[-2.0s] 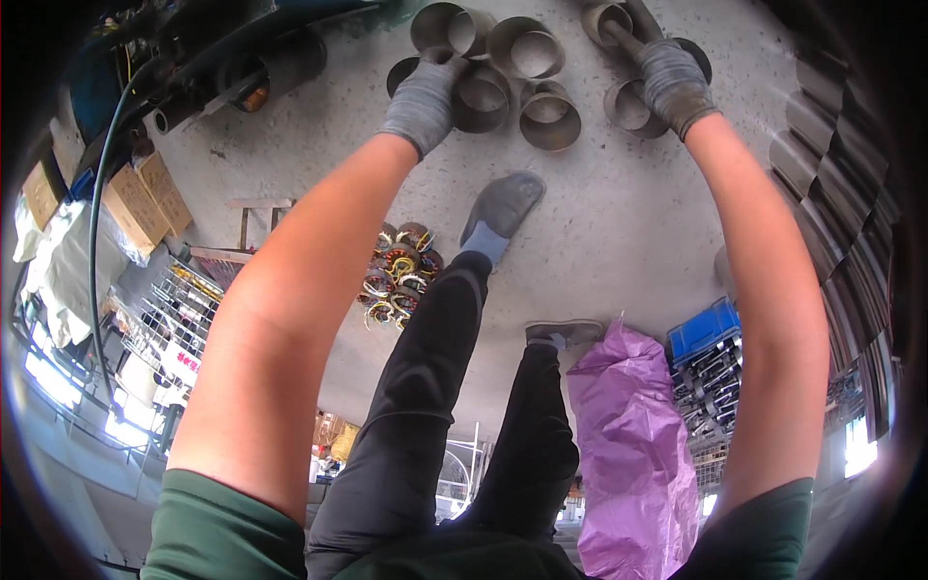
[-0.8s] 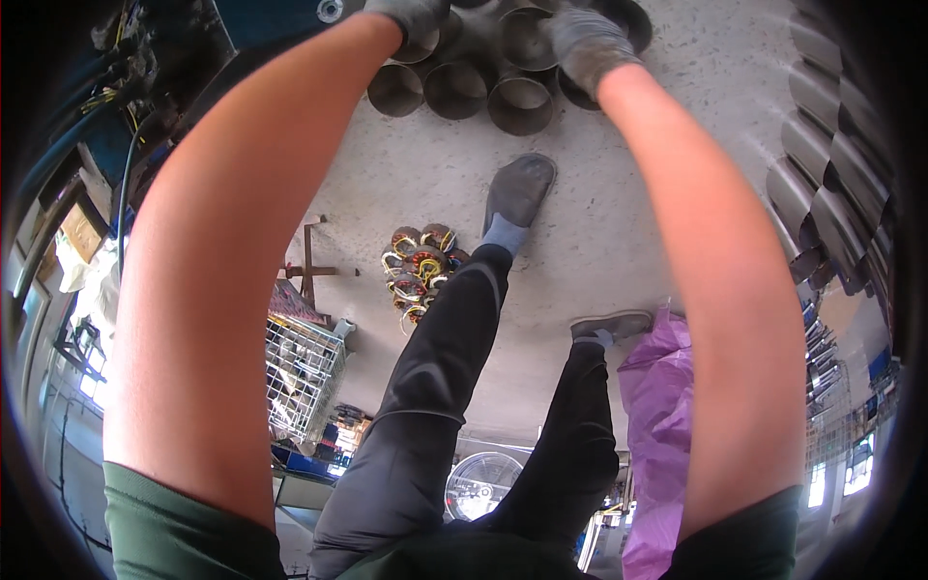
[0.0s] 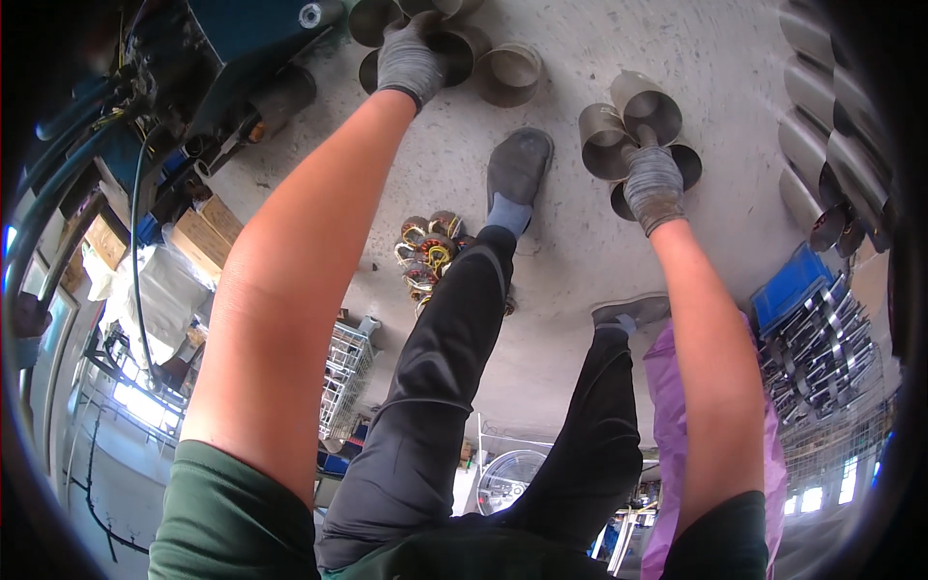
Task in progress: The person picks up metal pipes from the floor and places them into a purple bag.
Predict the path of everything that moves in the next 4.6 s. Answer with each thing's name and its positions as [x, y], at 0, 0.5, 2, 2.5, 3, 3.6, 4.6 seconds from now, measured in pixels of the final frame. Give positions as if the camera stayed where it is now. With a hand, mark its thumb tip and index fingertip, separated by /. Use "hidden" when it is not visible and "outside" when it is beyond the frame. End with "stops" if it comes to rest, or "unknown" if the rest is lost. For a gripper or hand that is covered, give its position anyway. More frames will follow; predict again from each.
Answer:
bunch of metal pipes: [435, 46] [440, 40] [660, 286] outside [755, 487] [729, 479] [701, 451]
bunch of metal pipes: [638, 138] [631, 139] [610, 549] [550, 536] [475, 485] [474, 506] [513, 535]
left hand: [435, 43]/[432, 8] [485, 63]/[457, 29] [652, 467]/[716, 436] unknown
right hand: [625, 149]/[628, 139] [618, 142]/[627, 129] [590, 551]/[615, 550] [555, 550]/[559, 533] [489, 500]/[491, 481] [490, 520]/[475, 498] [532, 544]/[514, 528]

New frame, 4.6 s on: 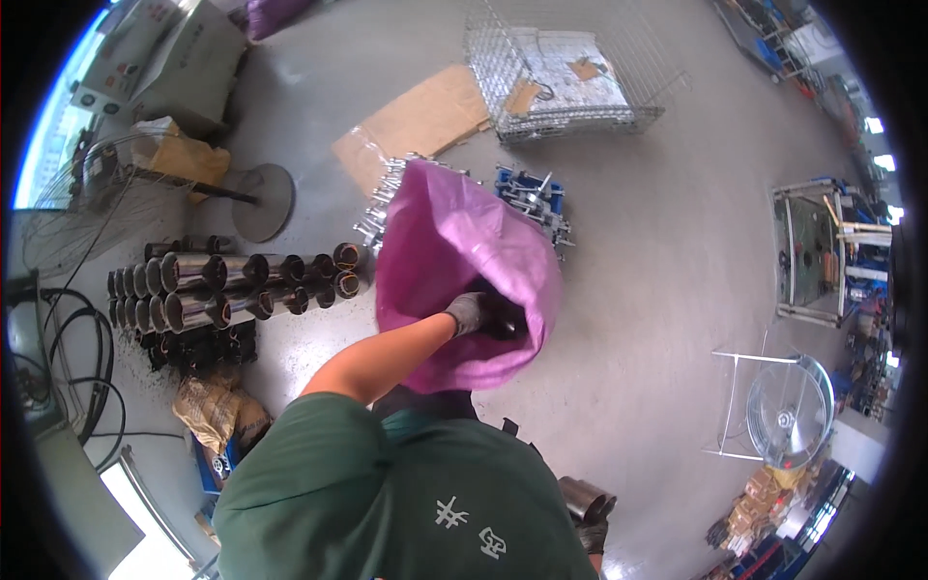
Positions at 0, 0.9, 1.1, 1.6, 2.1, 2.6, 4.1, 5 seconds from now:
bunch of metal pipes: [584, 502] [547, 153] [502, 156] [476, 219] [488, 321] hidden hidden hidden
purple woven bag: [467, 275] [471, 255] [475, 262] [458, 254] [475, 263] [481, 297] [504, 309] [504, 309]
left hand: [498, 319]/[500, 312] [419, 188]/[415, 178] [429, 184]/[425, 188] [388, 243]/[388, 248] [386, 290]/[382, 288] [386, 293]/[383, 293] [546, 491]/[564, 480] outside
right hand: [600, 490]/[610, 495] [597, 144]/[556, 139] [544, 141]/[520, 142] [490, 195]/[479, 198] [506, 288]/[495, 273] [592, 327]/[602, 324] [546, 526]/[528, 501] outside/[503, 573]

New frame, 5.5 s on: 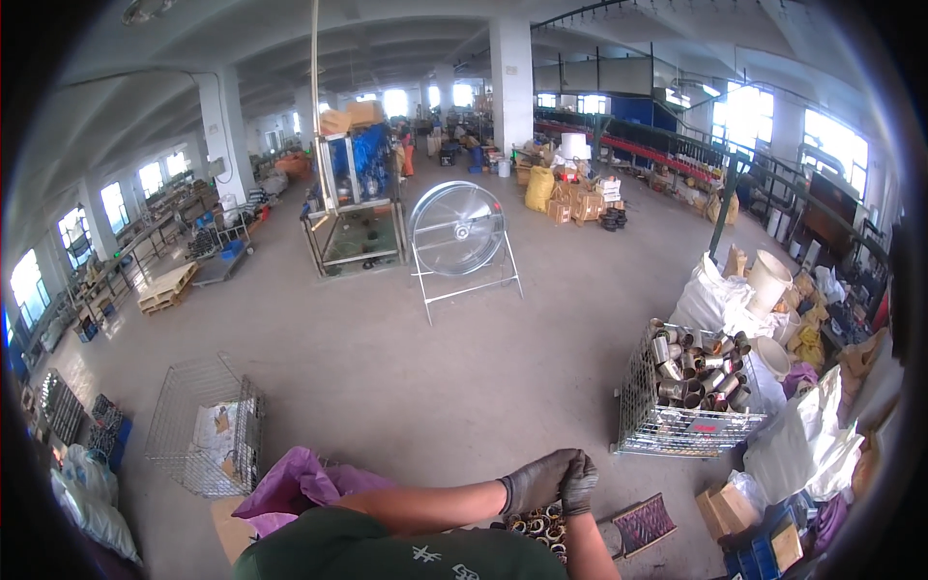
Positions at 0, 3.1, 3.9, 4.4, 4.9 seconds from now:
left hand: [569, 447]/[592, 468] outside outside [769, 532]/[758, 550] [787, 432]/[792, 451]
right hand: [578, 452]/[567, 463] [652, 568]/[638, 564] outside [757, 547]/[746, 542] [794, 467]/[789, 467]

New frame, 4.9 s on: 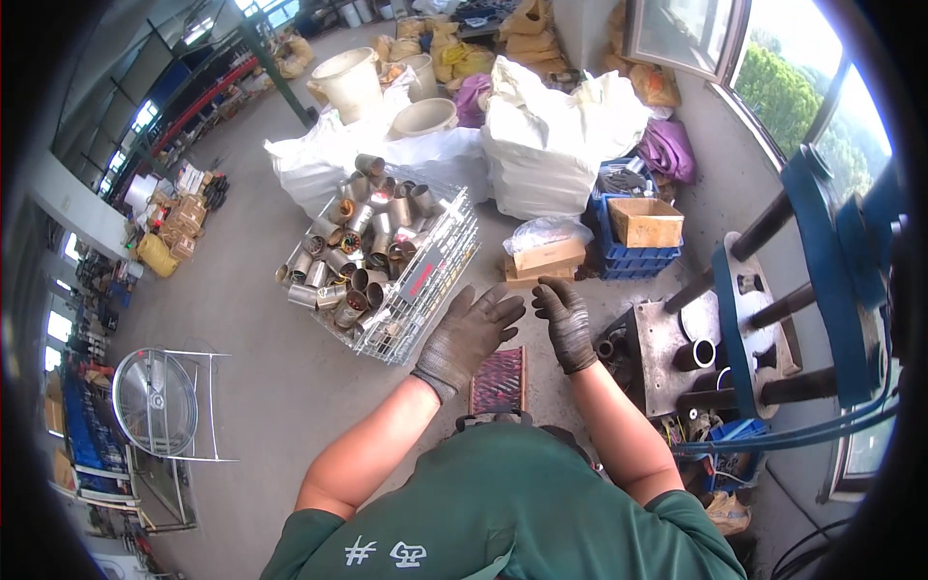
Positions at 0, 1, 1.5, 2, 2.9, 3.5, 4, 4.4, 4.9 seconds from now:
left hand: [469, 292]/[511, 290] [576, 168]/[582, 161] [578, 156]/[597, 132] [520, 102]/[539, 108] [508, 123]/[525, 122] [500, 130]/[526, 131] [570, 125]/[572, 135] [593, 126]/[589, 134] [586, 120]/[580, 125]
right hand: [542, 287]/[536, 282] [571, 167]/[567, 176] [585, 136]/[579, 146] [637, 121]/[632, 126] [636, 135]/[633, 139] [667, 127]/[668, 133] [624, 134]/[626, 140] [597, 122]/[597, 126] [587, 117]/[587, 124]

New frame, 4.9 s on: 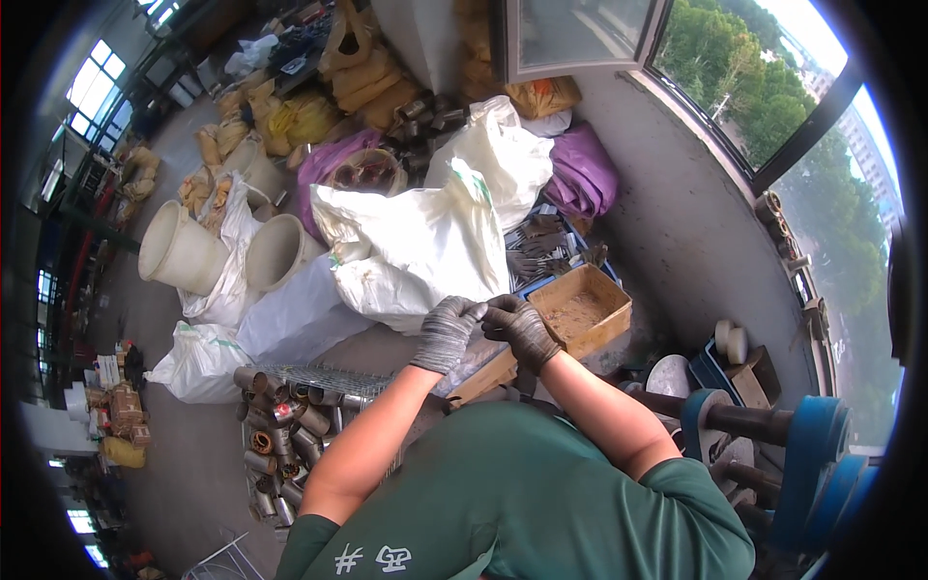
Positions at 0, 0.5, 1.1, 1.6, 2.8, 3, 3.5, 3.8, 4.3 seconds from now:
left hand: [484, 307]/[476, 313] [458, 296]/[450, 297] [488, 305]/[484, 299] [475, 284]/[467, 287] [520, 244]/[513, 244] [545, 254]/[538, 254] [543, 267]/[535, 265] [540, 270]/[533, 268] [535, 262]/[532, 262]
right hand: [485, 309]/[486, 311] [472, 307]/[471, 319] [503, 277]/[489, 305] [508, 276]/[493, 301] [553, 258]/[532, 259] [576, 249]/[556, 247] [569, 255]/[550, 252] stops

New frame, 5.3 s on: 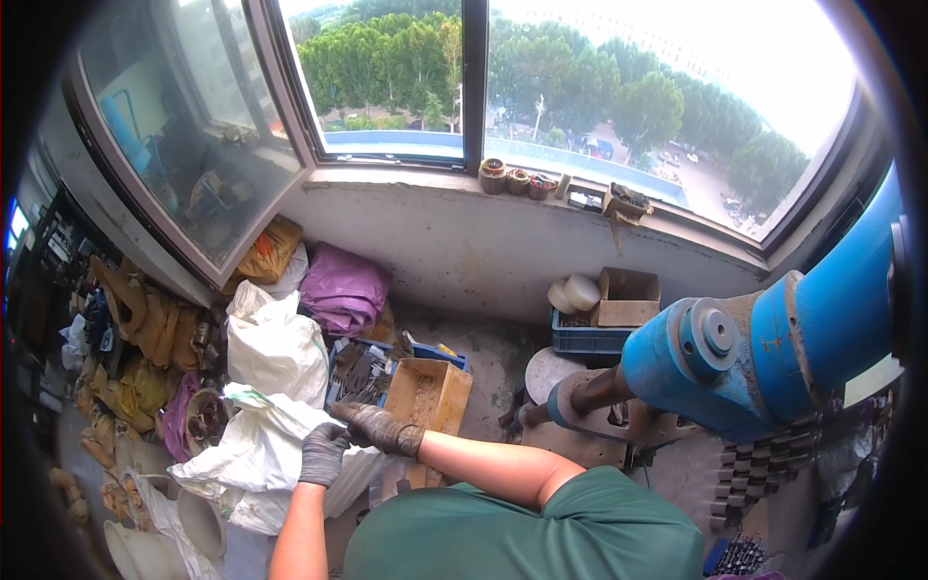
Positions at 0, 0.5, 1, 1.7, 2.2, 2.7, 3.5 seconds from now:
left hand: [349, 436]/[346, 435] [320, 460]/[319, 463] [265, 430]/[273, 431] [326, 446]/[330, 459] [294, 429]/[310, 436] [320, 438]/[328, 448] [321, 438]/[327, 442]
right hand: [332, 409]/[331, 419] [347, 423]/[329, 449] [379, 334]/[357, 347] [350, 385]/[318, 416] [338, 384]/[303, 389] [345, 383]/[310, 397] [336, 383]/[303, 404]

